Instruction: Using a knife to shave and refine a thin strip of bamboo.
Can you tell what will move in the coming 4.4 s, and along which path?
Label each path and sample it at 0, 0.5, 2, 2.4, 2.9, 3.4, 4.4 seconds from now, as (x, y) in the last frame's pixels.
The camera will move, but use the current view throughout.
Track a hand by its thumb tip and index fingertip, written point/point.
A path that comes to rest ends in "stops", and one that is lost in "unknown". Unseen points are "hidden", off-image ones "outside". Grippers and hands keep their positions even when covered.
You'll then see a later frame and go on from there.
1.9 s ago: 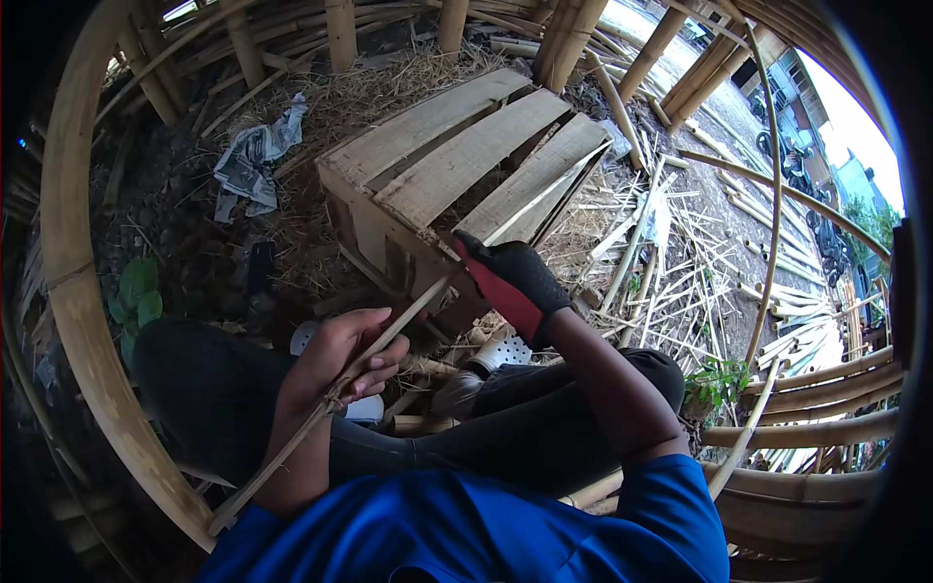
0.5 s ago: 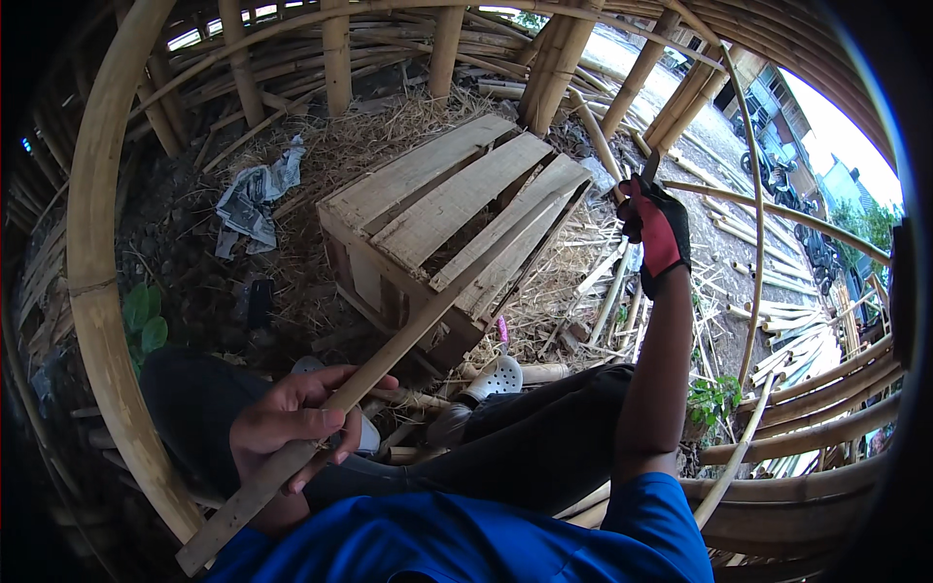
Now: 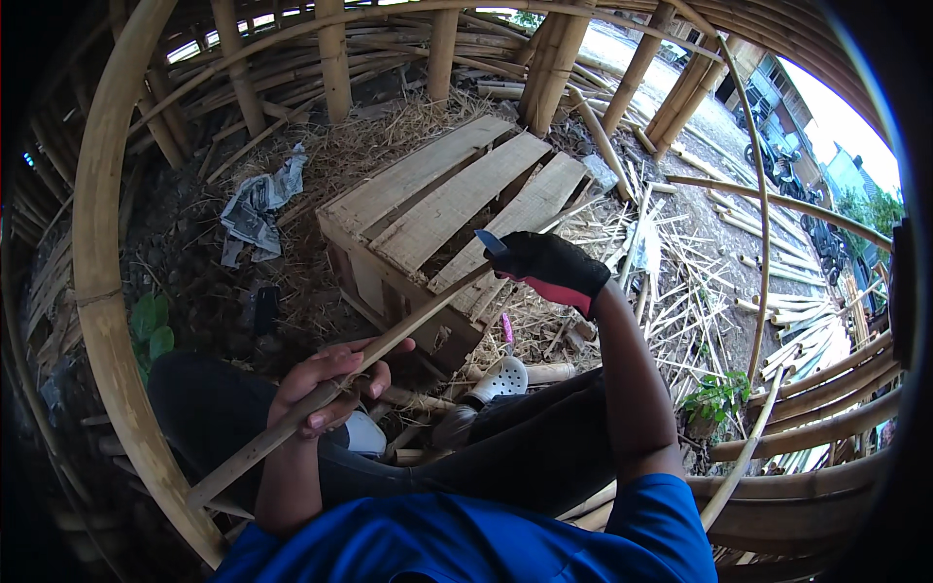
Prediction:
thin bamboo strip: (415, 321) (442, 305) (433, 304) stops
small knife: (493, 243) (496, 230) (472, 260) (580, 203) (568, 219) (480, 258) (467, 262)
left hand: (354, 346)/(402, 342) (376, 359)/(409, 353) (377, 337)/(411, 345) (387, 336)/(421, 341) unknown
right hand: (502, 260)/(498, 251) (503, 244)/(506, 242) (473, 263)/(484, 285) (601, 176)/(580, 218) (563, 227)/(561, 235) (482, 263)/(494, 278) (467, 257)/(484, 288)

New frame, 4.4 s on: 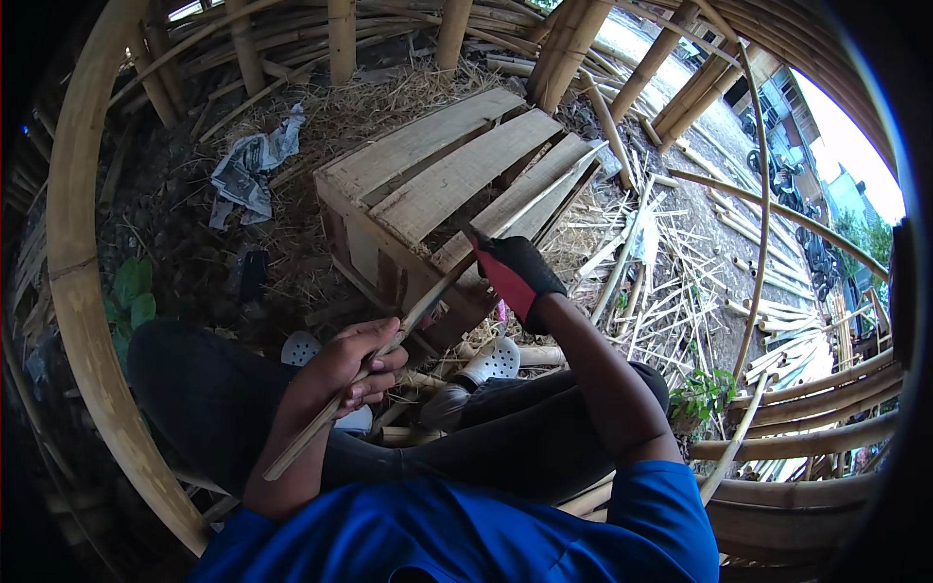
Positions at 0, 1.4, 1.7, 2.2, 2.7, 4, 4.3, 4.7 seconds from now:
thin bamboo strip: (440, 287) (434, 295) (437, 296) (443, 295) (436, 297) (432, 293) (432, 297) (404, 287)
small knife: (474, 236) (484, 227) (467, 243) (476, 237) (451, 257) (477, 230) (464, 233) (488, 219)
left hand: (392, 317)/(425, 324) (397, 324)/(423, 329) (398, 320)/(426, 326) (406, 322)/(430, 330) (396, 321)/(425, 322) (388, 322)/(420, 327) (389, 319)/(425, 325) (359, 309)/(404, 316)
right hand: (475, 230)/(488, 264) (489, 215)/(509, 256) (477, 235)/(490, 270) (479, 230)/(494, 272) (461, 244)/(486, 281) (466, 232)/(493, 271) (465, 226)/(491, 265) (499, 214)/(514, 252)

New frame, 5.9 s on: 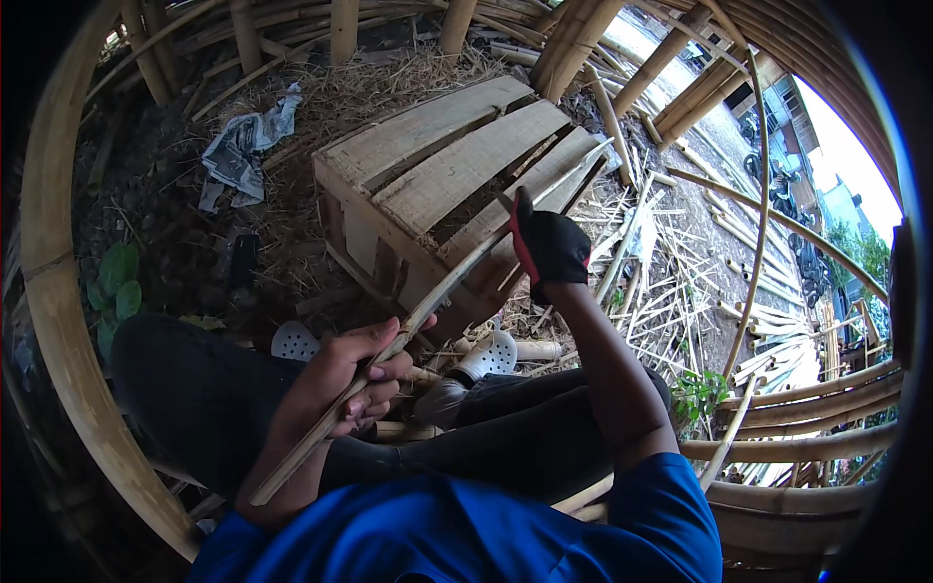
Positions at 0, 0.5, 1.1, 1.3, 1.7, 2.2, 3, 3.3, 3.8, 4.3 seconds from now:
small knife: (509, 206) (510, 206) (480, 225) (453, 252) (483, 227) (480, 236) (477, 238) (475, 233) (517, 212) (526, 197)
left hand: (394, 316)/(435, 324) (388, 315)/(430, 323) (396, 314)/(434, 322) (397, 318)/(426, 319) (418, 332)/(439, 319) (423, 336)/(443, 330) (410, 323)/(434, 332) (398, 316)/(436, 325) (388, 312)/(428, 318) (388, 314)/(429, 320)
right hand: (524, 191)/(534, 236) (523, 187)/(533, 233) (499, 206)/(514, 254) (465, 240)/(488, 284) (501, 207)/(520, 254) (501, 215)/(519, 264) (487, 237)/(505, 280) (489, 230)/(501, 265) (520, 208)/(529, 256) (525, 192)/(538, 238)

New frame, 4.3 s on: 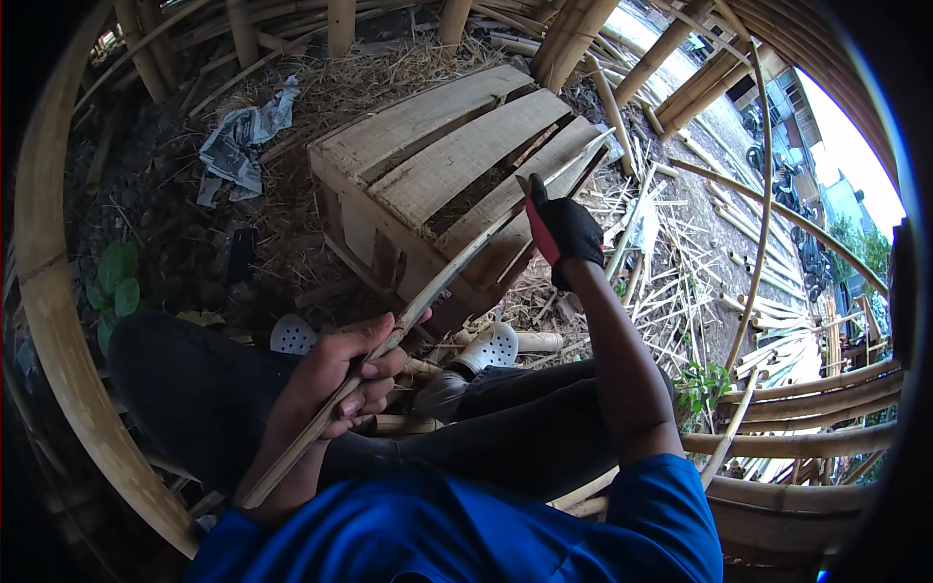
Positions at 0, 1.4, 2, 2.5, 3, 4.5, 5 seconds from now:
thin bamboo strip: (433, 289) (440, 291) (429, 288) (444, 280) stops
small knife: (523, 187) (480, 212) (475, 211) (476, 214) (523, 188) (486, 220) (477, 223)
right hand: (522, 181)/(537, 228) (487, 210)/(513, 254) (493, 196)/(509, 252) (492, 198)/(507, 249) (536, 184)/(544, 233) (495, 209)/(505, 246) (482, 218)/(495, 256)

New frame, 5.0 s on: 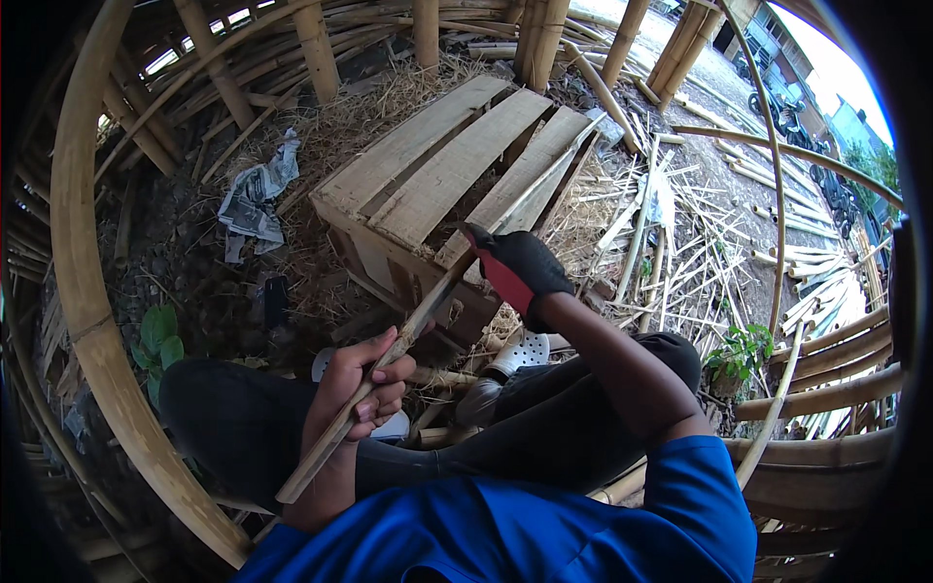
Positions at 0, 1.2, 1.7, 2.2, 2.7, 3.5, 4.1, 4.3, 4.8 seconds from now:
thin bamboo strip: (439, 293) (447, 301) (447, 301) (443, 303) (437, 297) (434, 308) (443, 307) (454, 303) (455, 303)
small knife: (469, 233) (465, 244) (443, 263) (481, 227) (468, 235) (434, 283) (449, 265) (492, 221) (501, 220)
left hand: (389, 324)/(430, 322) (416, 337)/(436, 324) (406, 329)/(431, 322) (398, 325)/(431, 324) (390, 318)/(422, 331) (388, 319)/(404, 349) (401, 326)/(432, 323) (414, 333)/(438, 321) (423, 340)/(440, 323)
right hand: (470, 227)/(496, 260) (479, 240)/(501, 257) (461, 252)/(488, 275) (470, 237)/(488, 260) (469, 227)/(492, 251) (445, 258)/(475, 291) (464, 249)/(491, 271) (481, 226)/(508, 253) (488, 229)/(514, 258)

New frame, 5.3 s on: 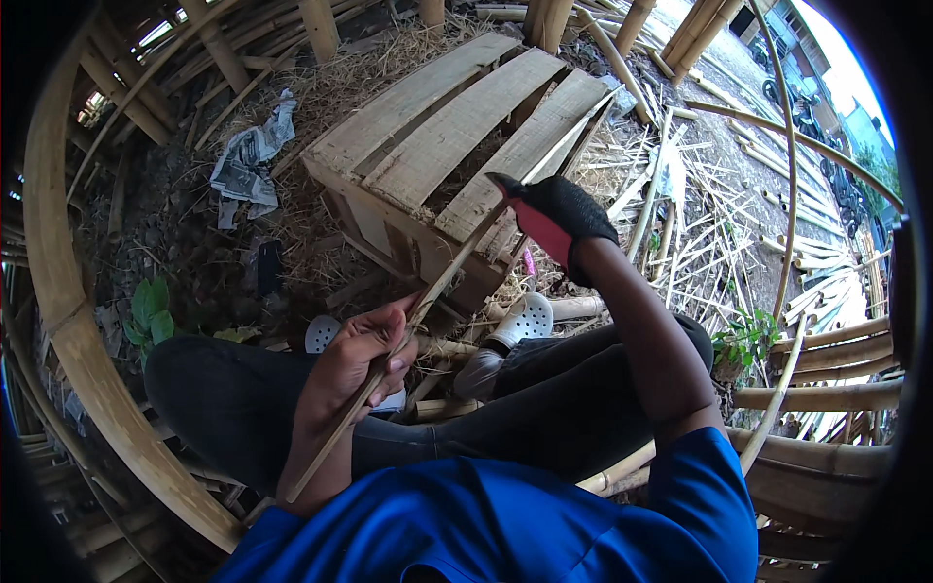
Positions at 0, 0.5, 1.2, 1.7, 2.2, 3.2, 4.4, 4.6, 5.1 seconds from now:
thin bamboo strip: (448, 274) (446, 272) (448, 269) (448, 266) (444, 235) (466, 203) (447, 202) (444, 206) (439, 215)
small knife: (499, 182) (487, 191) (464, 215) (426, 262) (437, 186) (502, 121) (492, 141) (472, 153) (464, 169)
left hand: (399, 305)/(431, 292) (392, 299)/(429, 291) (392, 301)/(427, 291) (394, 292)/(429, 296) (387, 272)/(404, 285) (407, 262)/(435, 289) (387, 256)/(410, 286) (387, 259)/(420, 282) (394, 259)/(390, 300)
right hand: (502, 179)/(523, 215) (487, 196)/(512, 225) (477, 208)/(504, 243) (442, 254)/(468, 269) (453, 192)/(465, 209) (510, 133)/(518, 139) (475, 149)/(493, 183) (478, 146)/(505, 183) (480, 170)/(501, 183)

